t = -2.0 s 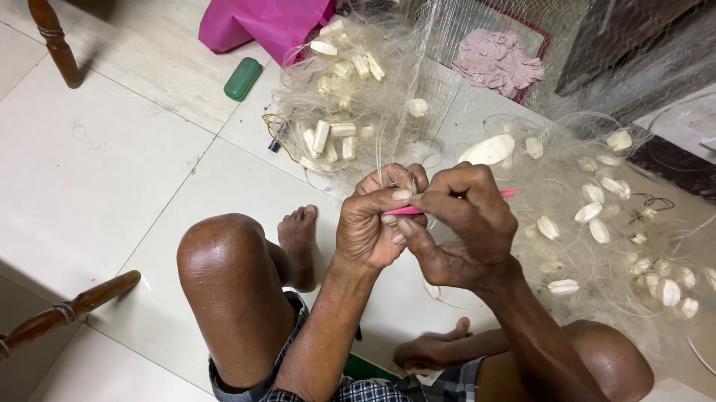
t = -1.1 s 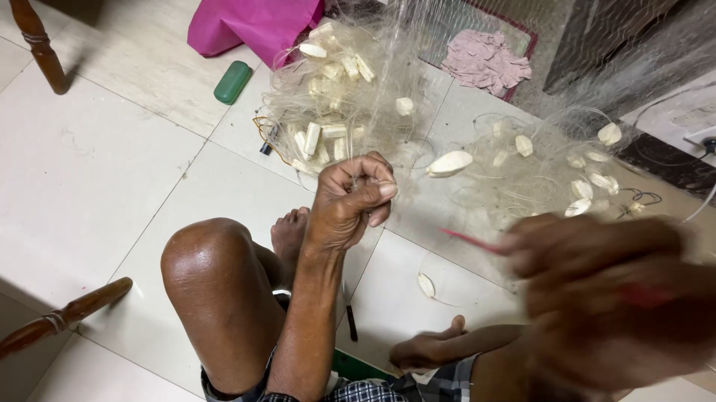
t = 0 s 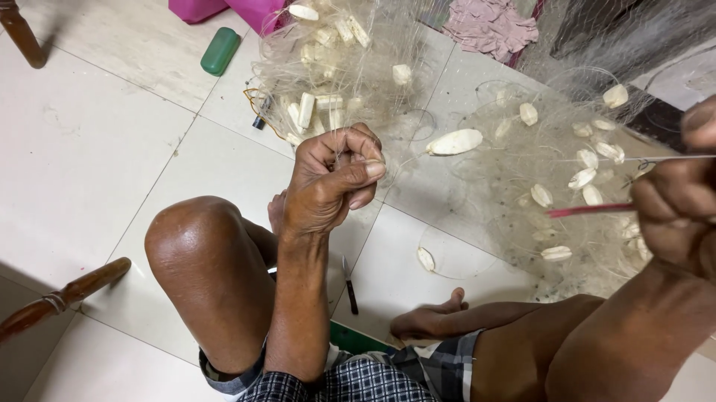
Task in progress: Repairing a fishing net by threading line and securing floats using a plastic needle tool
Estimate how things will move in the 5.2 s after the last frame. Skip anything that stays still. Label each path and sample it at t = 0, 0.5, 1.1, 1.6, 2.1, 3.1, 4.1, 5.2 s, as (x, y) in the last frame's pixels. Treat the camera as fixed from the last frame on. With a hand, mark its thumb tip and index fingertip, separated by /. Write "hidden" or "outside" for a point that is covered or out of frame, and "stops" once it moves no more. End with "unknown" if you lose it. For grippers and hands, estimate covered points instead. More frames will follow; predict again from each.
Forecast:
pink plastic netting needle: (632, 207) (572, 201) (640, 161) (636, 157) (628, 162) (629, 170) (601, 249) (479, 165)
white oval net float: (454, 142) (441, 138) (440, 133) (437, 135) (443, 136) (446, 133) (421, 97) hidden
clear nylon fishing net: (360, 87) (353, 87) (354, 84) (360, 89) (366, 90) (367, 85) (401, 73) (377, 89)
left hand: (375, 168)/(369, 165) (379, 169)/(373, 167) (367, 156)/(369, 154) (370, 159)/(374, 156) (374, 163)/(381, 158) (371, 161)/(378, 152) (408, 143)/(409, 144) (389, 160)/(387, 154)
right hand: outside/(701, 154) (520, 213)/(540, 220) (566, 125)/(593, 143) (567, 113)/(597, 135) (563, 103)/(589, 131) (575, 101)/(602, 135) (545, 179)/(556, 217) (492, 175)/(475, 171)

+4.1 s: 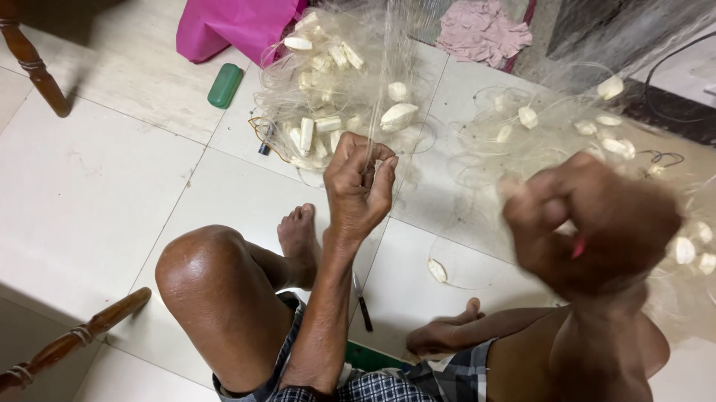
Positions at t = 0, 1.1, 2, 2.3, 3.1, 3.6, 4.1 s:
pink plastic netting needle: (578, 246) (451, 175) (460, 184) (460, 182) (441, 193) (434, 193) (387, 206)
white oval net float: (399, 115) hidden hidden hidden (476, 140) (485, 156) (475, 150)
clear nylon fishing net: (378, 95) (353, 113) (363, 117) (365, 117) (377, 120) (374, 119) (372, 113)
left hand: (392, 159)/(392, 159) (371, 177)/(368, 171) (383, 185)/(381, 181) (384, 186)/(381, 182) (397, 192)/(398, 190) (391, 198)/(397, 188) (395, 183)/(395, 183)
right hand: (520, 182)/(532, 218) (463, 183)/(449, 180) (419, 193)/(425, 190) (420, 193)/(428, 188) (384, 216)/(421, 191) (383, 213)/(385, 207) (330, 258)/(331, 269)

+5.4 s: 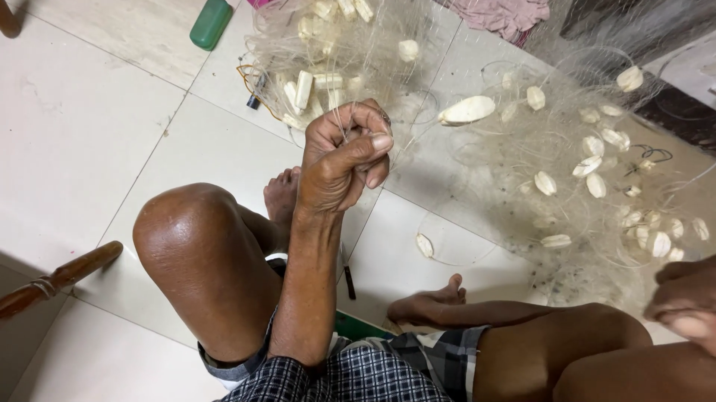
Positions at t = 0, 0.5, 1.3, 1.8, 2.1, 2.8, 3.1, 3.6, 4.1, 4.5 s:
pink plastic netting needle: hidden hidden hidden hidden hidden (559, 163) (570, 102) (520, 165) (516, 152) (521, 157)
white oval net float: (468, 109) (471, 107) (460, 106) (462, 106) (470, 107) (469, 100) (471, 104) (463, 103) (467, 108) (486, 112)
clear nylon fishing net: (364, 67) (354, 64) (360, 60) (383, 64) (403, 66) (405, 65) (401, 63) (395, 59) (398, 58) (409, 59)
left hand: (384, 138)/(380, 134) (377, 130)/(374, 126) (390, 133)/(385, 128) (414, 156)/(414, 134) (426, 163)/(427, 146) (433, 163)/(431, 163) (430, 168)/(424, 167) (414, 162)/(418, 153) (412, 154)/(419, 139) (432, 161)/(432, 154)

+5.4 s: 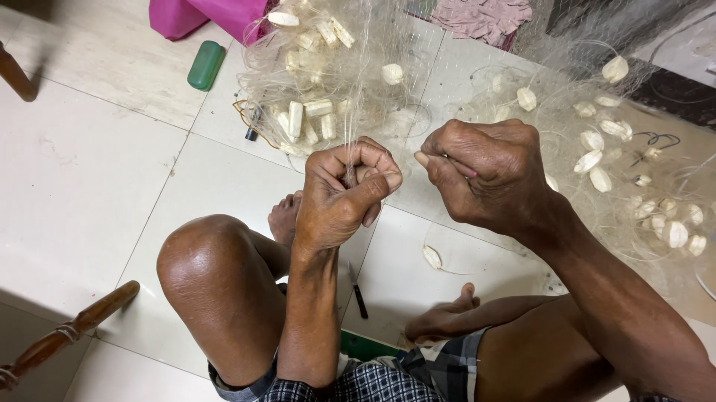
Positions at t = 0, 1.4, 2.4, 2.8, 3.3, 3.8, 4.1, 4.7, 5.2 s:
pink plastic netting needle: (471, 174) hidden (517, 120) (508, 94) (495, 93) (444, 141) (379, 174) (636, 119) (510, 130)
white oval net float: hidden (406, 140) (407, 135) (402, 138) (397, 140) (408, 141) (414, 141) (373, 103) (401, 113)
clear nylon fishing net: (358, 96) (323, 98) (342, 82) (336, 85) (337, 86) (337, 88) (331, 87) (317, 70) (347, 83)
left hand: (393, 181)/(390, 178) (328, 158)/(337, 155) (347, 164)/(357, 163) (350, 171)/(354, 176) (349, 171)/(352, 177) (345, 165)/(348, 167) (345, 161)/(346, 162) (341, 146)/(334, 119) (371, 159)/(371, 152)
right hand: (430, 160)/(435, 168) (503, 93)/(500, 113) (449, 132)/(440, 130) (442, 111)/(418, 113) (436, 136)/(415, 134) (382, 178)/(370, 180) (345, 215)/(342, 224) (614, 128)/(598, 112) (504, 141)/(494, 147)

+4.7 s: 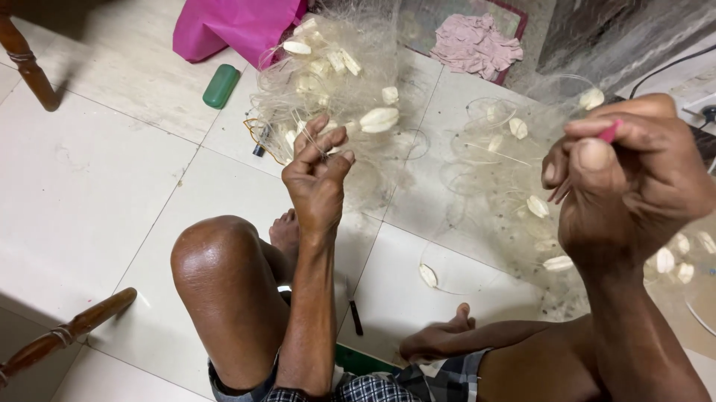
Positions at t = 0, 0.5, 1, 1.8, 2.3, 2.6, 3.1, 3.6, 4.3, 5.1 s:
pink plastic netting needle: (607, 134) (503, 146) (441, 229) (443, 226) (444, 224) (450, 221) (450, 223) (444, 222) (440, 225) (450, 202)
white oval net float: (379, 119) (405, 130) (445, 161) (504, 158) (503, 157) (511, 164) (507, 165) (496, 163) (479, 156) (422, 147)
clear nylon fishing net: (330, 89) (357, 101) (386, 113) (380, 115) (378, 116) (380, 115) (378, 108) (377, 107) (378, 111) (379, 117)
left hand: (349, 158)/(344, 133) (376, 171)/(376, 163) (390, 190)/(396, 182) (387, 172)/(390, 166) (382, 169)/(386, 164) (384, 167)/(386, 163) (381, 166)/(383, 161) (380, 166)/(380, 161) (382, 171)/(384, 166) (383, 187)/(384, 180)
right hand: (589, 141)/(576, 128) (498, 156)/(489, 161) (422, 209)/(404, 202) (424, 200)/(423, 198) (435, 192)/(421, 199) (437, 191)/(423, 201) (434, 195)/(427, 207) (427, 192)/(423, 208) (417, 194)/(418, 215) (390, 197)/(400, 181)

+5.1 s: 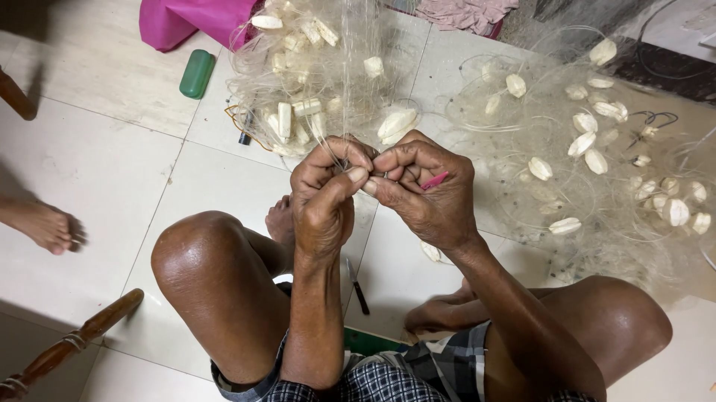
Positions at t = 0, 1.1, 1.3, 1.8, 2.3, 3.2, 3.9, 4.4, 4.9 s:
pink plastic netting needle: (434, 181) (498, 194) (522, 208) (579, 245) (467, 229) (461, 260) (451, 301) (447, 305) (433, 314)
white oval net float: (398, 124) (391, 138) (396, 137) (402, 133) (392, 132) (388, 129) (391, 133) (403, 129) (404, 123)
clear nylon fishing net: (347, 95) (309, 97) (309, 99) (310, 102) (316, 100) (312, 92) (305, 89) (314, 86) (311, 90)
left hand: (360, 172)/(361, 164) (320, 166)/(318, 165) (317, 165)/(315, 165) (329, 164)/(326, 166) (330, 160)/(329, 162) (336, 177)/(334, 147) (330, 189)/(332, 153) (335, 183)/(342, 154) (333, 174)/(338, 154)
right hand: (369, 181)/(379, 163) (472, 172)/(474, 179) (500, 192)/(498, 201) (583, 224)/(581, 224) (440, 218)/(443, 230) (418, 247)/(410, 248) (400, 290)/(394, 281) (405, 291)/(396, 289) (395, 296)/(386, 295)

